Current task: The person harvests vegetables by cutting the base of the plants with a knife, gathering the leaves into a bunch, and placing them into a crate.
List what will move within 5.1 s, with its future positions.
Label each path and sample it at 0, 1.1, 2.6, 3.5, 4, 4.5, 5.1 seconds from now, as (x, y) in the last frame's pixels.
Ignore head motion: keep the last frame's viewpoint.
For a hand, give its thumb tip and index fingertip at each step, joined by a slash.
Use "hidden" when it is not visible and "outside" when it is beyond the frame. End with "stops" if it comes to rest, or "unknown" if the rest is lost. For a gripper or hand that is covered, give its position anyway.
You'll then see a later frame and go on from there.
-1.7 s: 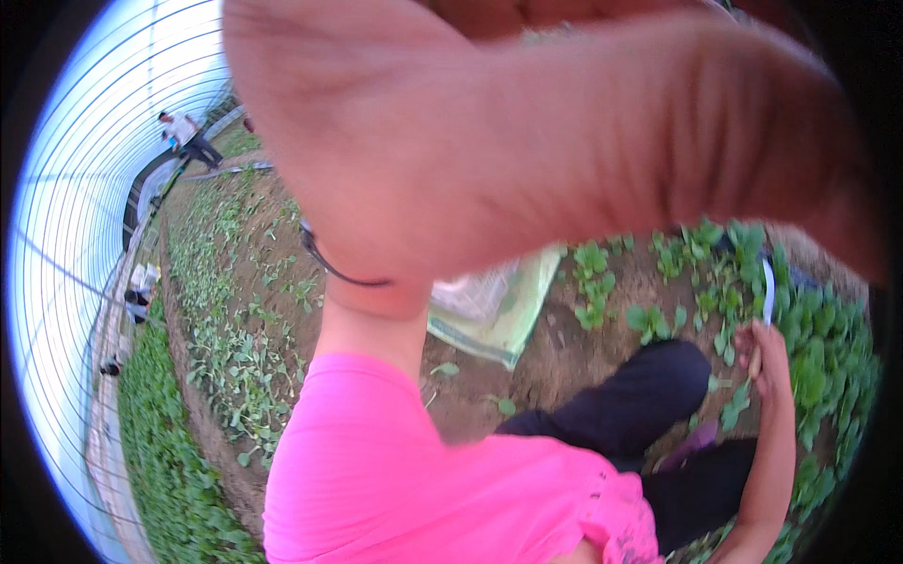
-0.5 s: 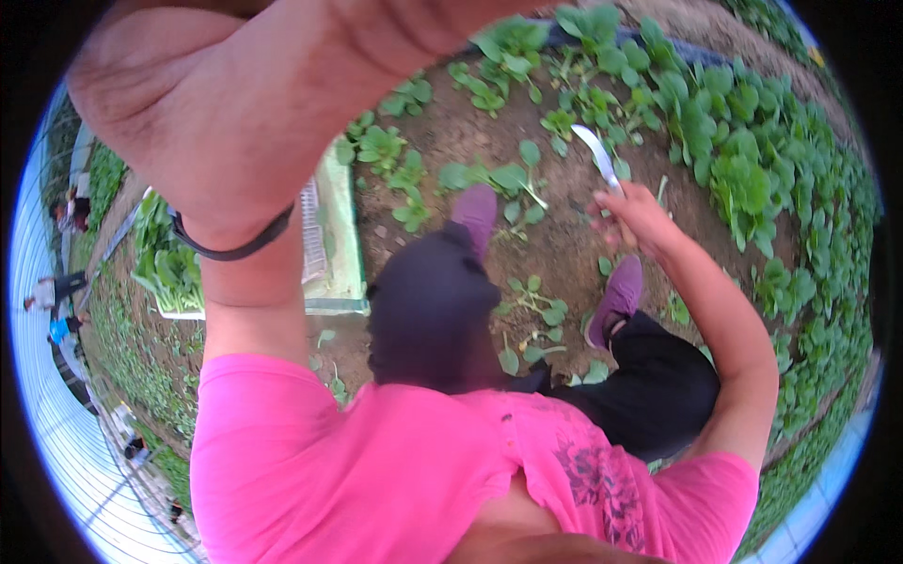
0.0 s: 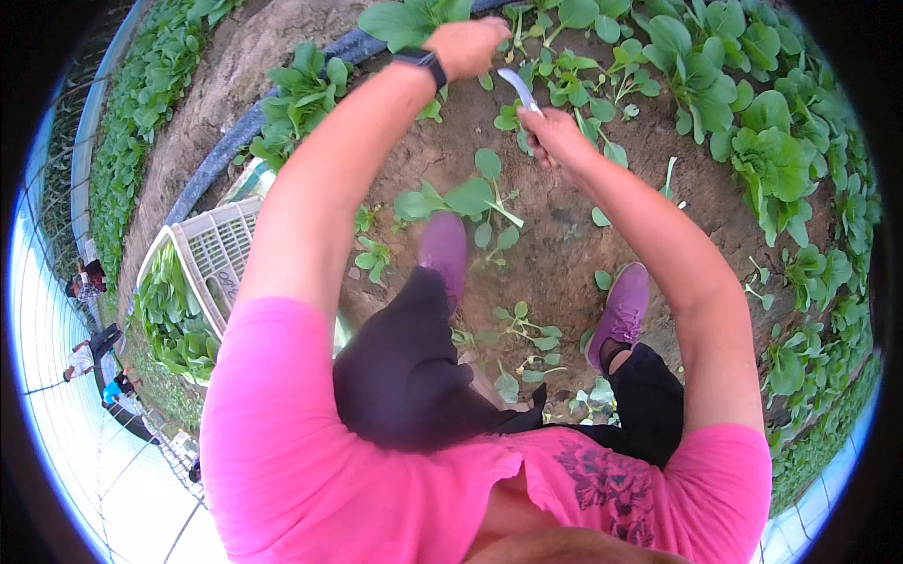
curved knife with wooden handle: (525, 96) (467, 44) (418, 98) (364, 99) (347, 95) (346, 96) (357, 82)
bunch of bok choy: (412, 20) (397, 34) (387, 184) (289, 133) (288, 139) (291, 134) (294, 141)
left hand: (479, 47)/(498, 33) (425, 82)/(424, 70) (421, 171)/(412, 134) (320, 127)/(323, 112) (316, 135)/(320, 110) (316, 136)/(313, 113) (336, 179)/(330, 143)
right hand: (518, 113)/(524, 128) (467, 53)/(478, 60) (420, 144)/(421, 140) (368, 111)/(382, 120) (345, 102)/(361, 104) (346, 104)/(358, 104) (349, 112)/(351, 106)

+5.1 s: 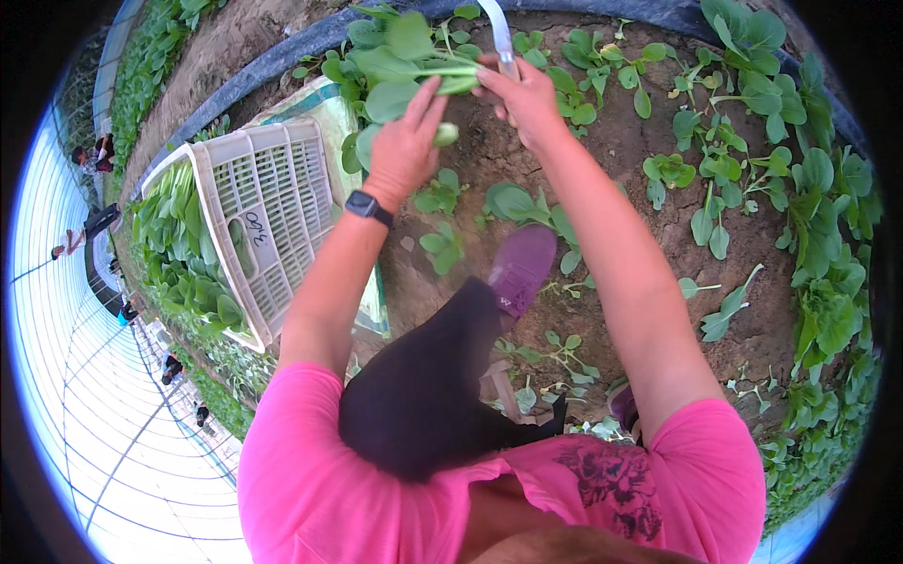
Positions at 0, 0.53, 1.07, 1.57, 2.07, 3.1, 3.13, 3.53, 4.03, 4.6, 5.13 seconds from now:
curved knife with wooden handle: (502, 38) (532, 103) (469, 65) (449, 60) (459, 70) (467, 87) (465, 85) (458, 80) (475, 111) (538, 86) (579, 102)
bunch of bok choy: (404, 87) (436, 149) (380, 86) (379, 92) (388, 106) (393, 108) (393, 108) (393, 108) (404, 110) (449, 184) (456, 203)
left hand: (432, 145)/(441, 100) (471, 171)/(496, 128) (412, 93)/(414, 74) (407, 98)/(407, 79) (409, 109)/(424, 78) (415, 114)/(419, 89) (415, 116)/(421, 89) (412, 115)/(412, 92) (420, 128)/(418, 102) (460, 175)/(478, 142) (456, 188)/(473, 165)
right hand: (482, 73)/(481, 62) (516, 145)/(514, 144) (470, 81)/(484, 94) (450, 71)/(459, 77) (464, 81)/(474, 86) (468, 103)/(483, 102) (467, 100)/(482, 100) (462, 93)/(474, 91) (483, 131)/(491, 131) (523, 123)/(526, 106) (560, 116)/(563, 124)

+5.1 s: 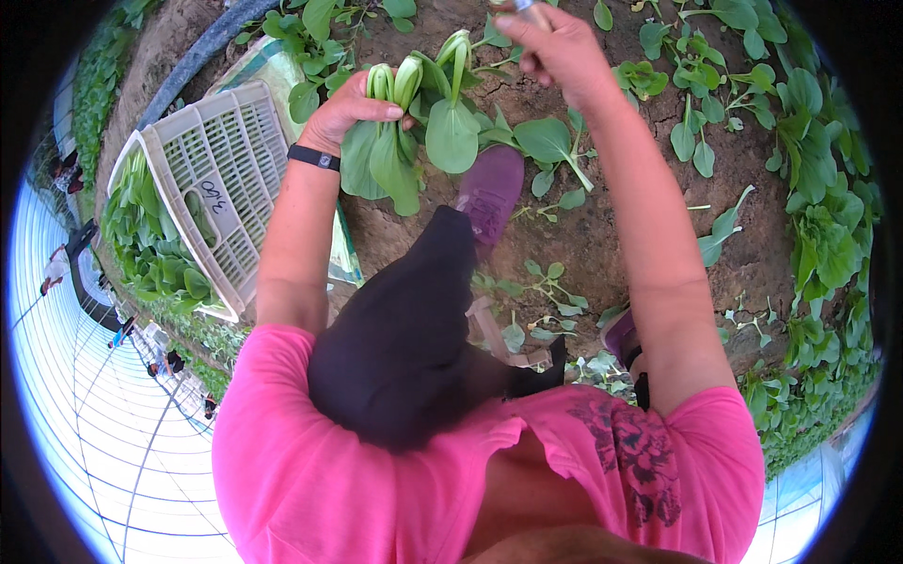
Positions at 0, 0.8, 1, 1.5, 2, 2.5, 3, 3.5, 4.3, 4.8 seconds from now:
curved knife with wooden handle: (523, 7) (504, 32) (516, 29) (470, 25) (474, 33) (468, 31) (428, 10) outside outside (562, 15)
bunch of bok choy: (402, 127) (410, 123) (423, 126) (419, 95) (425, 112) (413, 118) (315, 22) (317, 34) (349, 53) (437, 135)
left hand: (400, 110)/(418, 87) (422, 133)/(448, 84) (429, 146)/(466, 92) (419, 74)/(438, 39) (446, 81)/(447, 63) (437, 99)/(440, 79) (340, 12)/outside (342, 26)/(344, 17) (378, 64)/(385, 42) (461, 154)/(471, 124)
right hand: (503, 22)/(509, 32) (489, 53)/(483, 42) (497, 53)/(491, 42) (470, 59)/(465, 53) (467, 67)/(465, 48) (481, 72)/(481, 63) (429, 32)/(443, 32) outside (435, 10)/(445, 13) (529, 49)/(534, 54)

